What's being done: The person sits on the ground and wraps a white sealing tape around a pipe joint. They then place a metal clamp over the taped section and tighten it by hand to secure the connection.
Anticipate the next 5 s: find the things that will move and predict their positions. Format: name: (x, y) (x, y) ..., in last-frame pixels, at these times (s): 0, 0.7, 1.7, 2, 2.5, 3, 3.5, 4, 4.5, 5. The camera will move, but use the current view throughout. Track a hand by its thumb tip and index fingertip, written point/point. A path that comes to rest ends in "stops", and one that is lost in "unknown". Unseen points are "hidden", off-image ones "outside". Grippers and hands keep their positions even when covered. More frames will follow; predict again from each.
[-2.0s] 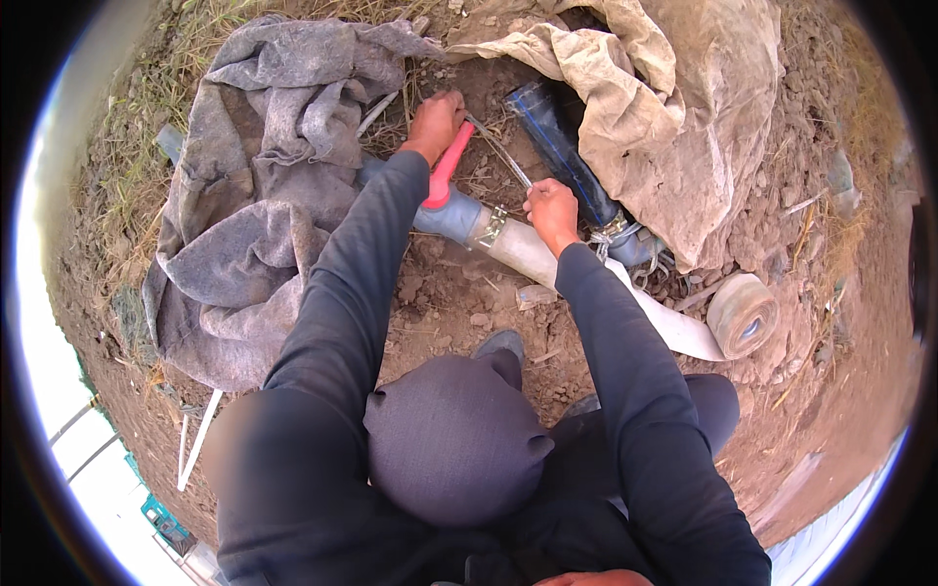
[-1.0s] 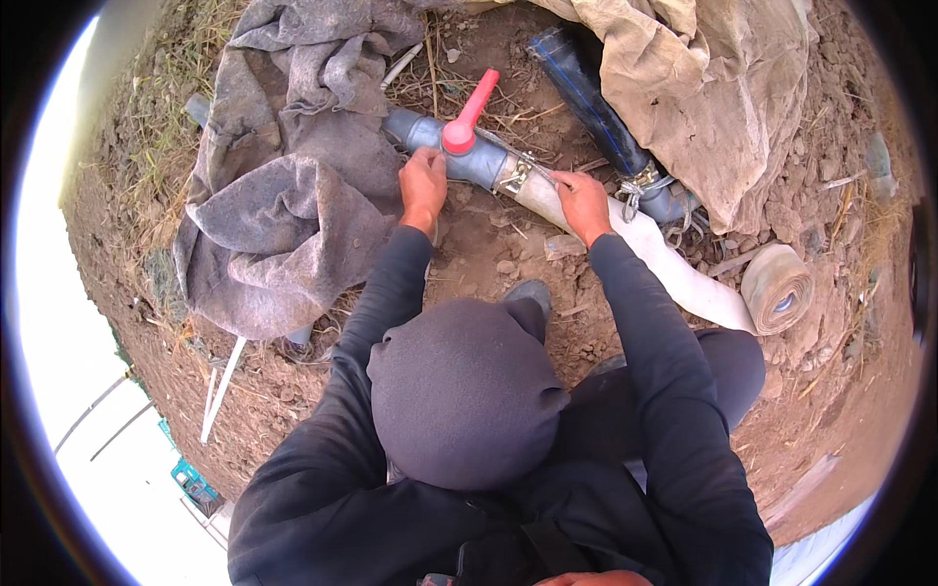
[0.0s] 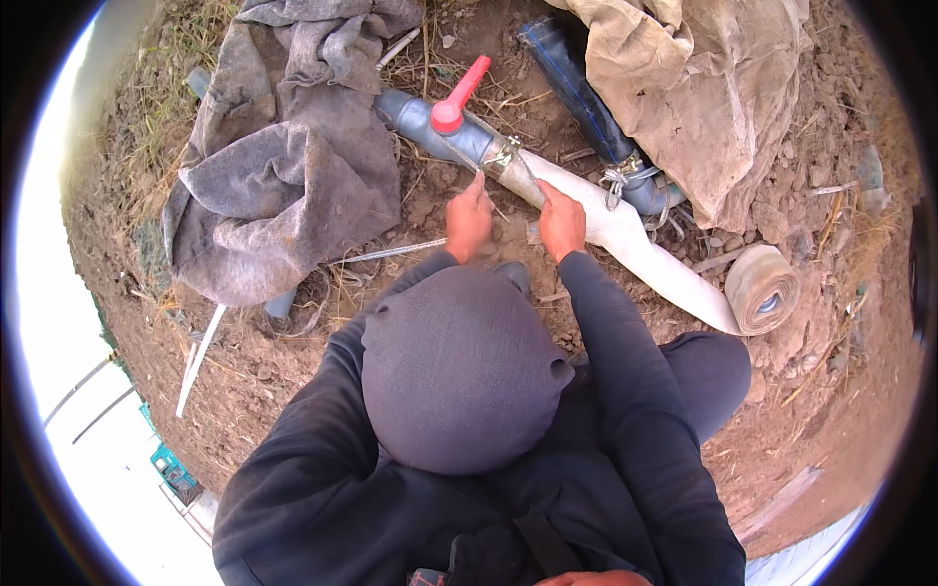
thin gray-white strap: (469, 163) (461, 149) (442, 145) (517, 124) (503, 110) (498, 108) (490, 115) (432, 149) (455, 154) (459, 168)
left hand: (483, 192)/(481, 168) (488, 185)/(482, 177) (452, 179)/(445, 173) (484, 189)/(489, 163) (429, 161)/(426, 148) (436, 151)/(416, 135) (419, 148)/(421, 133) (437, 174)/(438, 164) (472, 171)/(468, 178) (485, 201)/(471, 212)
right hand: (548, 198)/(541, 183) (557, 159)/(559, 166) (596, 253)/(601, 255) (537, 233)/(538, 242) (540, 228)/(552, 223) (546, 157)/(560, 134) (523, 147)/(517, 143) (529, 158)/(530, 164) (498, 169)/(492, 178) (482, 190)/(481, 198)

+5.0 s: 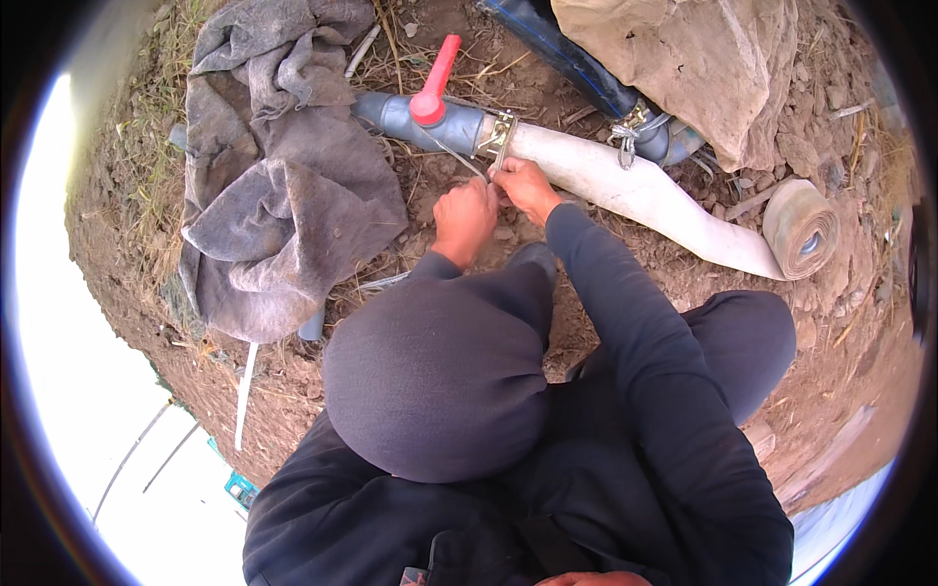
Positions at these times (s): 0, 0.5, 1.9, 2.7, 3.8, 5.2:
thin gray-white strap: (457, 155) (436, 166) (470, 171) (461, 245) (512, 208) (460, 146)
left hand: (491, 185)/(480, 198) (464, 205)/(459, 217) (513, 229)/(499, 234) (413, 330)/(406, 334) (425, 382)/(423, 375) (486, 172)/(482, 172)
right hand: (487, 173)/(488, 181) (481, 200)/(488, 203) (504, 171)/(498, 160) (503, 194)/(505, 187) (520, 191)/(517, 184) (510, 188)/(506, 177)

